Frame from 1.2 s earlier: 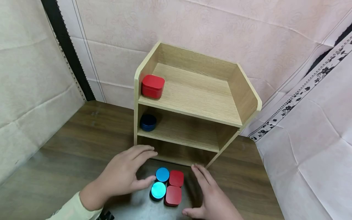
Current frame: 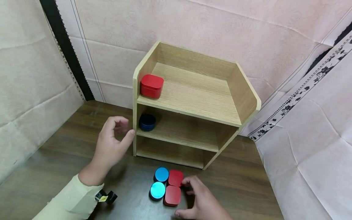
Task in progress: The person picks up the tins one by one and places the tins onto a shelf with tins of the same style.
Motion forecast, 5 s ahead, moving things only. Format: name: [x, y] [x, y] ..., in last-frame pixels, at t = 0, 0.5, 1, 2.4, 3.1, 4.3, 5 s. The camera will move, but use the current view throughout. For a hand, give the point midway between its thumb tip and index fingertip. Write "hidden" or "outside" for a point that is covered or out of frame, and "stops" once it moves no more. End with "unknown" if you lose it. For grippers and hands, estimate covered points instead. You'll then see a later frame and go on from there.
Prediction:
left hand: [129, 126] [132, 118] stops

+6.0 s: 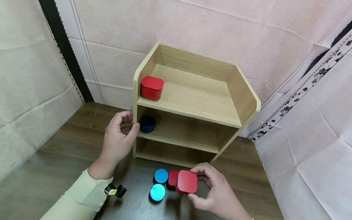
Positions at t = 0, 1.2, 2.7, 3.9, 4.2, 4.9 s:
red square tin: [186, 182] [192, 164] [193, 137] [196, 106] [195, 100] [186, 90]
right hand: [188, 185] [194, 166] [197, 138] [199, 106] [198, 100] [189, 89]

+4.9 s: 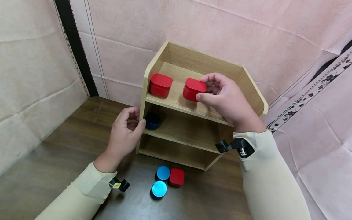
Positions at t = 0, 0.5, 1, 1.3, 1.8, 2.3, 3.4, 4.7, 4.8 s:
right hand: [197, 89] [193, 92] [192, 93] [192, 93] [191, 89] [194, 88] [210, 123] [194, 155] [193, 156]

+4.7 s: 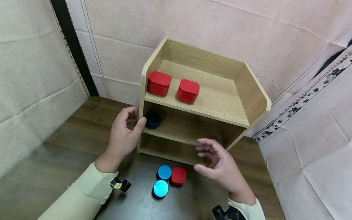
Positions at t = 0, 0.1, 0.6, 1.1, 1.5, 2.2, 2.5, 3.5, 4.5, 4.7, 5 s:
right hand: [195, 154] [194, 155] [191, 160] [186, 165] [184, 166] [179, 172] [178, 174] [176, 177] [178, 174] stops

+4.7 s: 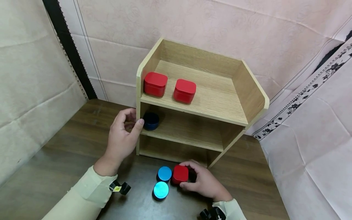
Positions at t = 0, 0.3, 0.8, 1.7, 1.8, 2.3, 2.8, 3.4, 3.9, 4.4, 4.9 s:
red square tin: [180, 175] [182, 173] [186, 172] [193, 164] [195, 162] [198, 154] [204, 141] [212, 128] [218, 111] [215, 99] [212, 95]
right hand: [178, 176] [180, 174] [183, 172] [190, 164] [192, 163] [196, 154] [202, 143] [211, 129] [216, 111] [213, 97] [211, 93]

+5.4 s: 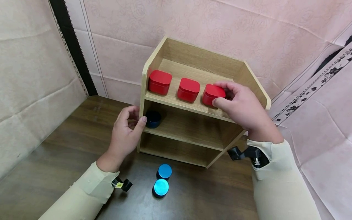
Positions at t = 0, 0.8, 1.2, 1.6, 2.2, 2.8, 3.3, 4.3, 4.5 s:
right hand: [212, 93] [211, 93] [211, 90] [214, 89] [221, 95] [221, 119] [210, 136] [189, 155] [187, 156]

